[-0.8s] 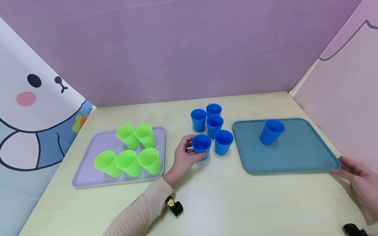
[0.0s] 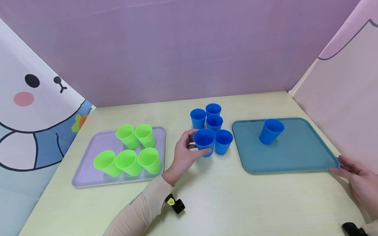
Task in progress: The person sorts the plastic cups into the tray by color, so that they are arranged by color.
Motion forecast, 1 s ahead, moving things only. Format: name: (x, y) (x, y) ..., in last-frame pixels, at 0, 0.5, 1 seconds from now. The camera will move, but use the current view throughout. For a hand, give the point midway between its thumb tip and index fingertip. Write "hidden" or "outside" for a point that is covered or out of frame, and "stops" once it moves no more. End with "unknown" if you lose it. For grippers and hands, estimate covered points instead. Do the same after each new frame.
blue plastic cup: (204, 142) (214, 140) (230, 136)
left hand: (203, 140) (212, 137) (227, 134)

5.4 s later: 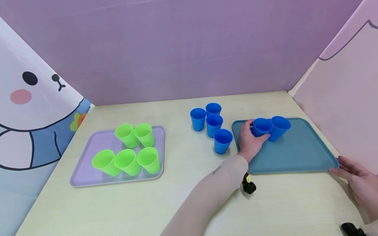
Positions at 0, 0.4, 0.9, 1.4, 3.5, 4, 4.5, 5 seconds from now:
left hand: (261, 126) (263, 126) (260, 124) (267, 119) (216, 133) (220, 136) stops

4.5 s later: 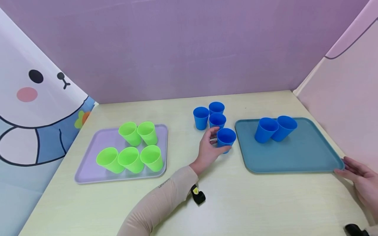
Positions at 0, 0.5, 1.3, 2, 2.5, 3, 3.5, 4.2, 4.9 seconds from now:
blue plastic cup: (226, 140) (227, 137) (245, 130) (249, 129) (249, 129) (249, 129) (251, 128) stops
left hand: (224, 136) (226, 134) (244, 127) (248, 125) (248, 126) (248, 126) (250, 125) stops

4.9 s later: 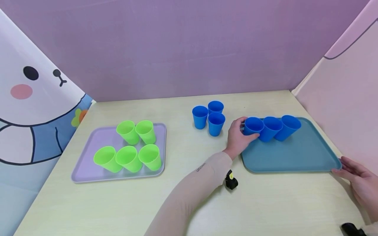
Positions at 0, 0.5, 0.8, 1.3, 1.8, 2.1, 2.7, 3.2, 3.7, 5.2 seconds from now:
blue plastic cup: (216, 124) (216, 124) (216, 124) (216, 124) (216, 124) (216, 124) (216, 123) (218, 122) (221, 122) (229, 129)
left hand: (252, 125) (252, 125) (251, 121) (239, 113) (220, 112) (213, 115) (214, 120) (216, 120) (219, 120) (228, 127)

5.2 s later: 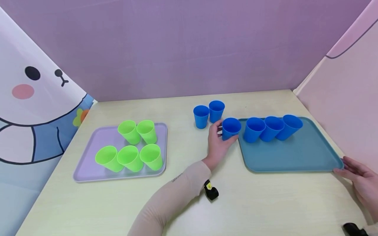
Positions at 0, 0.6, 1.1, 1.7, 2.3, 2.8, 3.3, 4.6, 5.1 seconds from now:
blue plastic cup: (230, 128) (247, 139) (262, 145) (281, 149) (288, 150) (292, 148) stops
left hand: (229, 127) (246, 137) (261, 144) (280, 148) (288, 149) (291, 146) (295, 145) (274, 149) (258, 143)

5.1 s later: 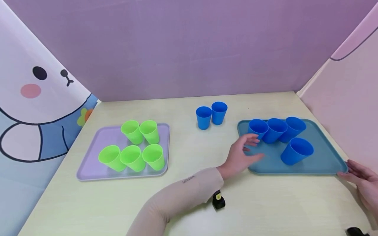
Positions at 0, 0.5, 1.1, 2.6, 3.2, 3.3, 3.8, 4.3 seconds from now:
blue plastic cup: (204, 117) (204, 117) (204, 117) (203, 114) (208, 116) (210, 116) (223, 122) (237, 131)
left hand: (260, 145) (232, 125) (202, 112) (200, 114) (206, 114) (208, 115) (221, 120) (235, 130)

